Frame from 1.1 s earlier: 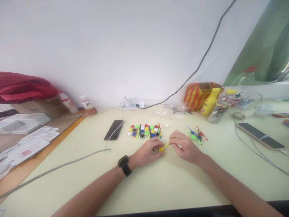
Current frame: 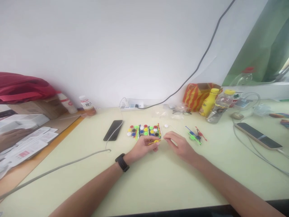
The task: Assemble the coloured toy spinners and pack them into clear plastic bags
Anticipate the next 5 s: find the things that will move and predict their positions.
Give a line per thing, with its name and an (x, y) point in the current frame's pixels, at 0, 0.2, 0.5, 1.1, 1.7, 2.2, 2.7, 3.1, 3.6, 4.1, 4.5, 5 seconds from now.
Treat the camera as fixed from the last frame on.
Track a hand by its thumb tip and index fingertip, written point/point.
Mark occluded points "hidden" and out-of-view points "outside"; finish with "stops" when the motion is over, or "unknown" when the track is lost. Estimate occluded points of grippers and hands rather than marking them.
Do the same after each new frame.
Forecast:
yellow toy spinner: (156, 142) (156, 142) (156, 142) (158, 143) (161, 145) (160, 142) stops
right hand: (168, 141)/(163, 141) (168, 141)/(164, 142) (167, 141)/(164, 143) (166, 143)/(163, 145) (166, 138)/(165, 136) (168, 139)/(164, 141) (163, 145)/(166, 141) (166, 139)/(164, 129) (168, 136)/(179, 151) (162, 145)/(165, 142) (165, 142)/(166, 125) (165, 142)/(169, 145)

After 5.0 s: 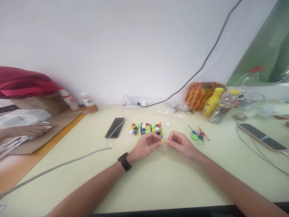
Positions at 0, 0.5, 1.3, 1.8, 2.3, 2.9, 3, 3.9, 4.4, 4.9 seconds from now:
yellow toy spinner: (163, 142) (164, 144) hidden hidden (200, 139) stops
white toy spinner: (168, 124) (168, 124) (168, 124) (168, 124) (168, 124) (168, 124) (168, 124) (174, 139) (166, 151) (164, 152)
left hand: (163, 145)/(161, 142) (163, 146)/(162, 144) (164, 145)/(163, 145) (164, 145)/(163, 146) (164, 146)/(164, 147) (164, 146)/(164, 148) (165, 146)/(164, 148) (161, 143)/(162, 137) (165, 148)/(165, 147) (165, 153)/(167, 145)
right hand: (167, 141)/(172, 144) (165, 145)/(165, 146) (193, 139)/(193, 138) (179, 137)/(179, 137) (172, 138)/(170, 126) (170, 138)/(169, 126) (171, 138)/(169, 125) (177, 138)/(182, 145) (167, 151)/(170, 156) (168, 150)/(165, 150)

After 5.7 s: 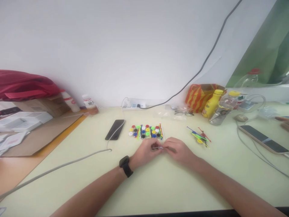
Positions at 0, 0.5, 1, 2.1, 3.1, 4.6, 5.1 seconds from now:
left hand: (164, 149)/(162, 150) (163, 150)/(162, 150) (161, 148)/(163, 150) (165, 151)/(166, 148) (162, 145)/(164, 143) (162, 145)/(163, 142) (161, 143)/(161, 140)
right hand: (166, 148)/(163, 151) (167, 147)/(164, 152) (167, 147)/(164, 152) (165, 149)/(164, 150) (168, 141)/(167, 141) (166, 143)/(165, 136) (172, 138)/(181, 151)

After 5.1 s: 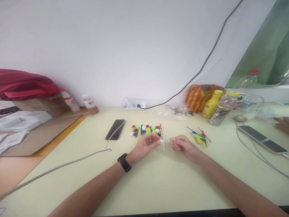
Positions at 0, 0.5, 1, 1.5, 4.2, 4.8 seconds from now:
white toy spinner: (162, 142) (163, 144) (162, 142) (163, 144) (184, 139) (184, 139)
left hand: (161, 143)/(161, 141) (163, 147)/(163, 143) (162, 145)/(162, 142) (164, 148)/(163, 144) (168, 162)/(167, 162) (167, 162)/(167, 162)
right hand: (172, 138)/(180, 151) (164, 146)/(166, 142) (169, 139)/(173, 154) (165, 145)/(165, 141) unknown

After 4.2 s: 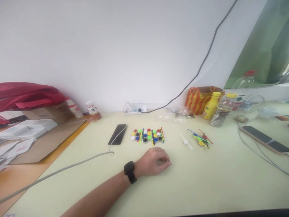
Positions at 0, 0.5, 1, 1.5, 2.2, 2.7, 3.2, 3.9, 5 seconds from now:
white toy spinner: (186, 142) (186, 142) (186, 142) (183, 140) (161, 168) stops
blue toy spinner: (195, 134) (195, 134) (195, 134) (182, 132) (159, 158) stops
red toy spinner: (205, 137) (205, 137) (205, 137) (189, 145) (165, 157) stops
green toy spinner: (199, 139) (199, 139) (199, 139) (188, 148) (170, 162) stops
left hand: (170, 165)/(169, 165) (170, 165)/(169, 165) (169, 164)/(169, 165) (168, 159)/(168, 160) (157, 142)/(162, 140) (160, 101)/(163, 112) (142, 98)/(151, 115) (143, 110)/(149, 101) (144, 106)/(151, 107)

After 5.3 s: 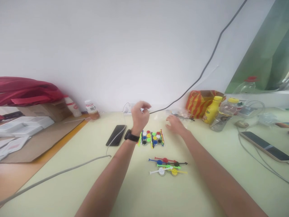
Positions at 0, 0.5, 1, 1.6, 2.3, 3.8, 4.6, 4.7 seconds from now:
clear plastic bag: (177, 121) (178, 121) (169, 125) (165, 129) (158, 123) (161, 126) stops
left hand: (144, 112)/(151, 108) (152, 112)/(159, 107) (162, 124)/(160, 125) (156, 130)/(155, 130) (149, 111)/(149, 111) (145, 120)/(145, 119) (171, 127)/(171, 123) (169, 125)/(171, 119)
right hand: (167, 125)/(166, 123) (177, 114)/(174, 114) (172, 121)/(166, 113) (168, 121)/(172, 124) (164, 129)/(158, 118) (172, 127)/(163, 115) (166, 117)/(158, 108) (167, 115)/(158, 106)

